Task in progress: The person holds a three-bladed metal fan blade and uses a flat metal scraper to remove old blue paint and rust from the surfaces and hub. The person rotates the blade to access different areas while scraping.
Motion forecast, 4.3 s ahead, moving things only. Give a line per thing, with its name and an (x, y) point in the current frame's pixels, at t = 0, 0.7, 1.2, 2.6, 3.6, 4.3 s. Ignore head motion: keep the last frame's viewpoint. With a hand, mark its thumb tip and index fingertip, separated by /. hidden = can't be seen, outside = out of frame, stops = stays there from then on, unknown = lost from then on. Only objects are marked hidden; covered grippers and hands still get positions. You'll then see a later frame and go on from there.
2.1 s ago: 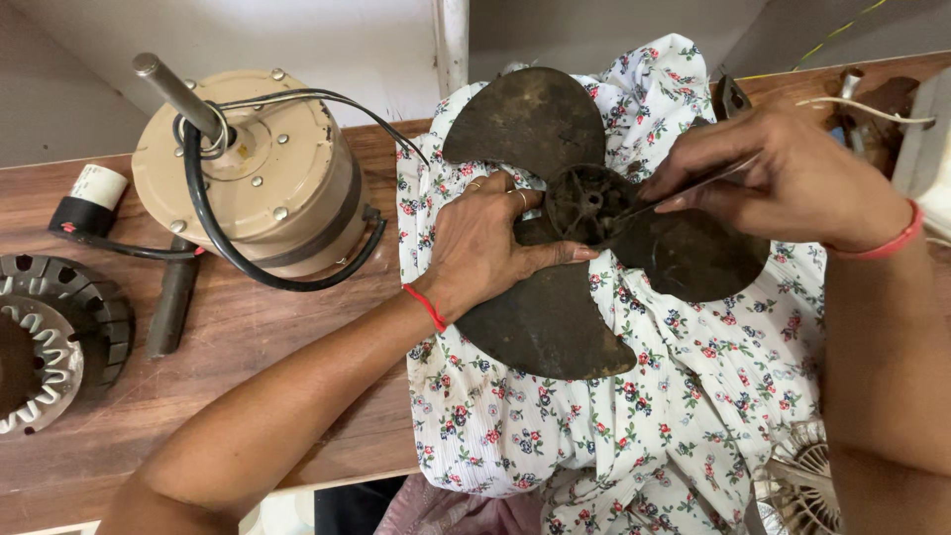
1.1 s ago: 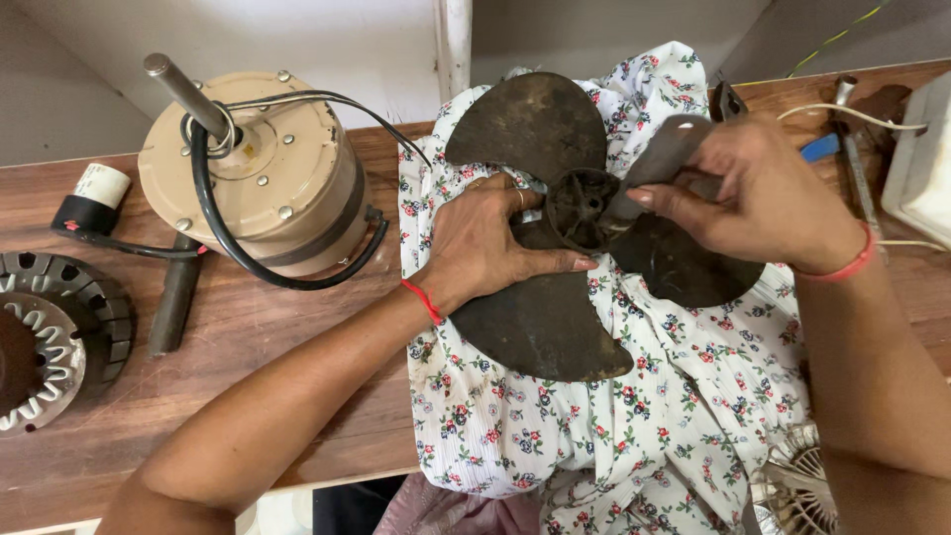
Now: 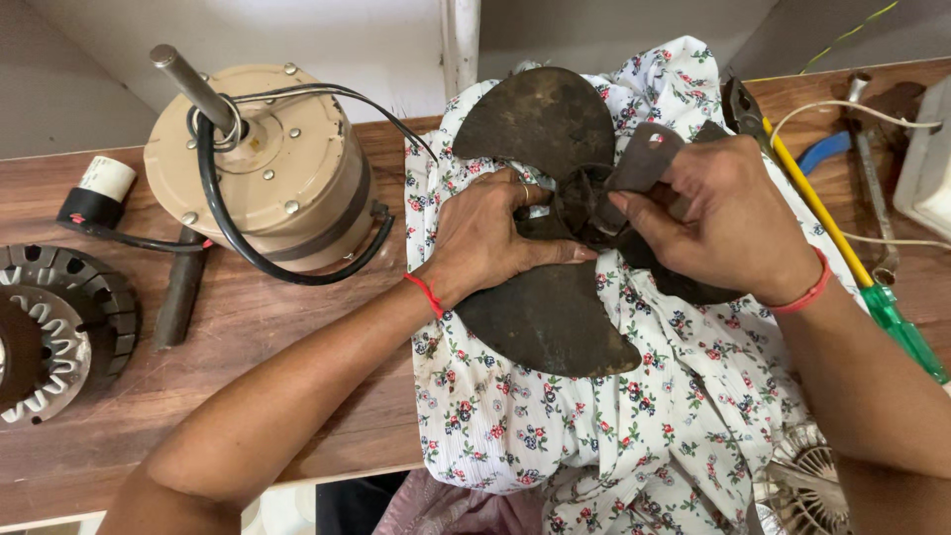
flat metal scraper: (635, 175) (624, 160) (657, 137) (625, 144) (619, 142) (694, 94)
left hand: (584, 266)/(544, 195) (587, 271)/(546, 198) (588, 271)/(546, 201) (587, 267)/(550, 204) (589, 263)/(550, 203) (593, 273)/(544, 221)
right hand: (623, 205)/(632, 193) (614, 192)/(624, 191) (628, 162)/(633, 116) (600, 165)/(610, 137) (606, 171)/(619, 146) (689, 94)/(685, 88)

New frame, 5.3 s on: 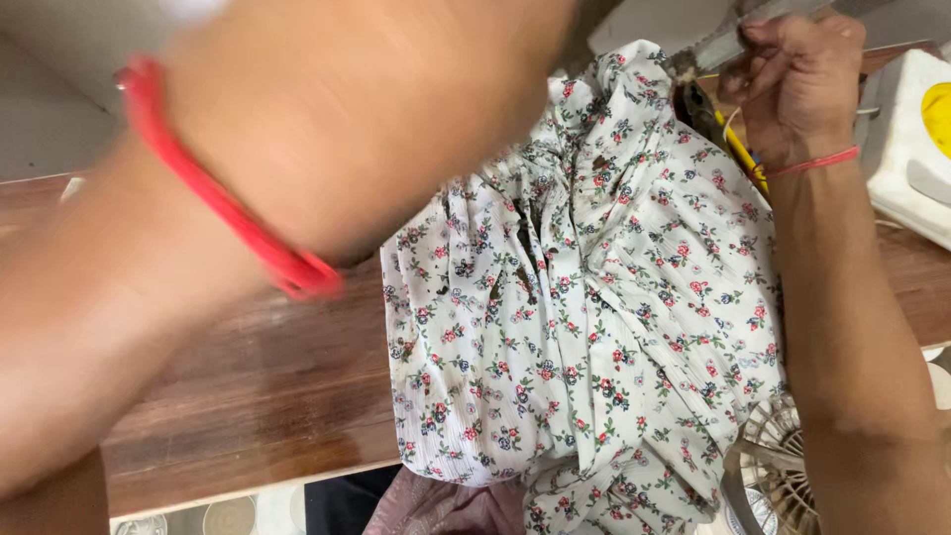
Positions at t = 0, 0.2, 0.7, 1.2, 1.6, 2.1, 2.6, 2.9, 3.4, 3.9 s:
dirty three-bladed fan blade: (582, 22) (566, 171) (560, 171) (546, 150) (545, 62) (511, 87) (503, 71) (513, 84) (480, 46) (424, 45)
flat metal scraper: (736, 37) (741, 30) (723, 44) (739, 31) (769, 22) (673, 104) (698, 139) (693, 147) stops
left hand: (506, 70)/(530, 68) (571, 247)/(558, 245) (543, 245)/(547, 195) (520, 241)/(528, 194) (482, 114)/(495, 73) (440, 129)/(435, 87) (429, 122)/(424, 74) (439, 129)/(433, 84) (409, 90)/(388, 36) (342, 94)/(319, 13)
right hand: (760, 31)/(769, 65) (765, 27)/(772, 52) (742, 28)/(742, 38) (748, 31)/(743, 49) (776, 29)/(800, 29) (663, 84)/(663, 102) (682, 126)/(705, 134) (648, 302)/(672, 272) (654, 167)/(666, 199) (459, 243)/(431, 213)

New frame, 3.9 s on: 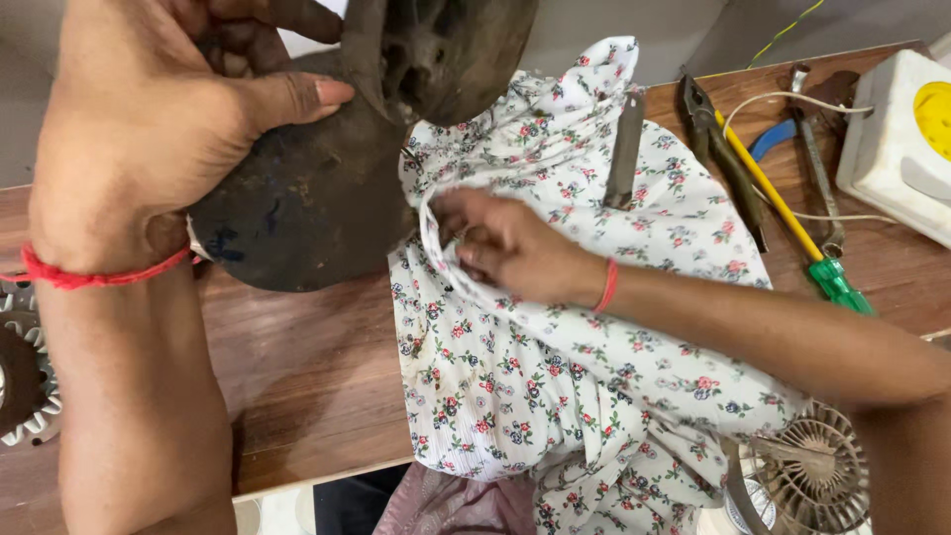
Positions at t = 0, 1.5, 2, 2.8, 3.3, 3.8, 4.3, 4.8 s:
dirty three-bladed fan blade: (419, 52) (537, 107) (553, 118) (546, 94) (551, 96) (567, 98) stops
flat metal scraper: (624, 150) (626, 140) (776, 64) (637, 85) (613, 112) (603, 112) (561, 169) (607, 121)
left hand: (341, 101)/(318, 24) (477, 151)/(473, 102) (475, 160)/(477, 86) (476, 128)/(449, 95) (453, 155)/(456, 149) (472, 157)/(472, 158) stops
right hand: (458, 245)/(429, 215) (618, 142)/(645, 150) (762, 86)/(790, 90) (597, 136)/(606, 101) (573, 151)/(571, 134) (566, 153)/(567, 140) (563, 205)/(561, 193) (571, 153)/(569, 144)

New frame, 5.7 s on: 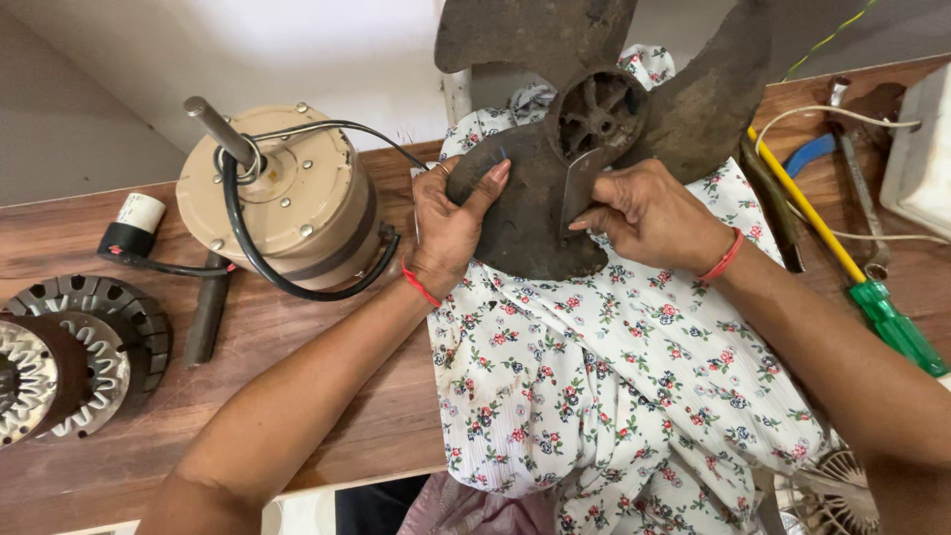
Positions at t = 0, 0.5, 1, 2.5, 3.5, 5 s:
flat metal scraper: (580, 190) (657, 124) (679, 138) (634, 199) (612, 167) (600, 201)
right hand: (589, 221)/(574, 211) (623, 187)/(624, 170) (619, 164)/(624, 153) (616, 232)/(629, 220) (590, 208)/(593, 196) (590, 239)/(620, 227)

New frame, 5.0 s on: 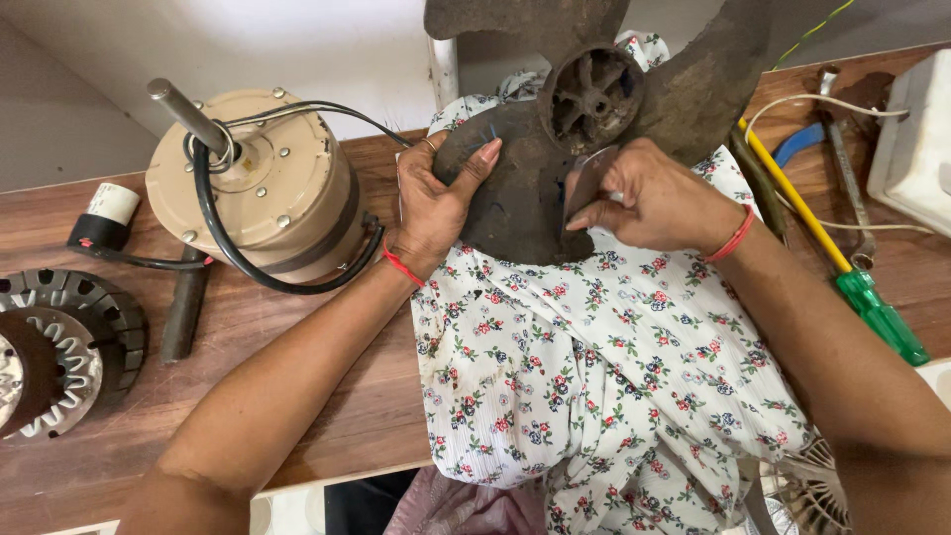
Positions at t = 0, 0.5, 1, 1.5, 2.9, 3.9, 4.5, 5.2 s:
flat metal scraper: (587, 189) (631, 129) (576, 167) (581, 203) (592, 181) (598, 158) (667, 111) (617, 147)
right hand: (578, 228)/(608, 216) (585, 172)/(587, 163) (560, 199)/(557, 192) (574, 231)/(582, 225) (575, 219)/(584, 208) (567, 188)/(569, 182) (623, 146)/(654, 130) (587, 178)/(590, 175)

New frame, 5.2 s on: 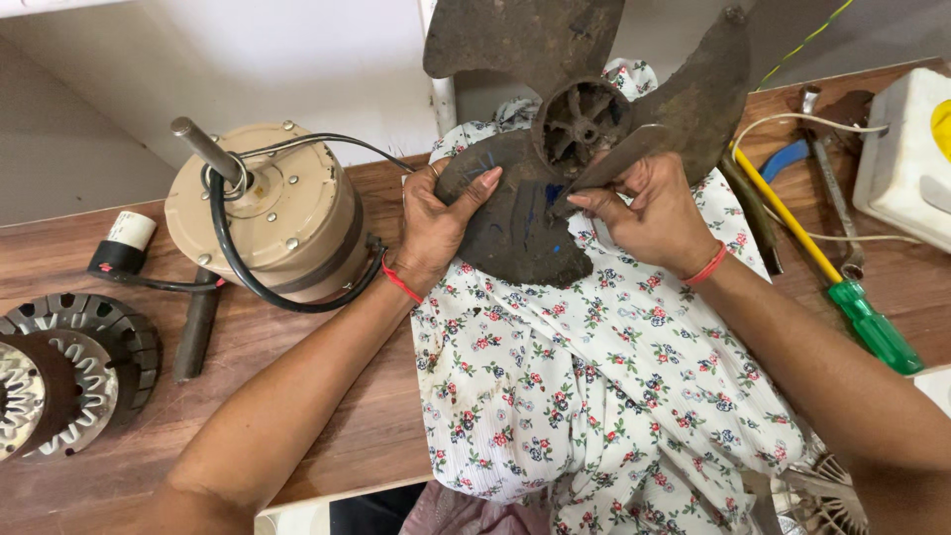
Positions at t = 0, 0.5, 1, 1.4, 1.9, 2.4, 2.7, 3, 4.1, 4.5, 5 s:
flat metal scraper: (606, 168) (623, 159) (603, 178) (598, 185) (634, 154) (595, 190) (594, 186) (615, 177) (605, 176) (594, 179) (628, 152)
right hand: (579, 197)/(582, 194) (581, 208)/(590, 205) (572, 205)/(572, 202) (574, 202)/(573, 199) (575, 183)/(577, 185) (567, 192)/(567, 194) (567, 206)/(565, 204) (579, 197)/(581, 195) (579, 198)/(574, 194) (582, 202)/(581, 197) (581, 193)/(582, 189)

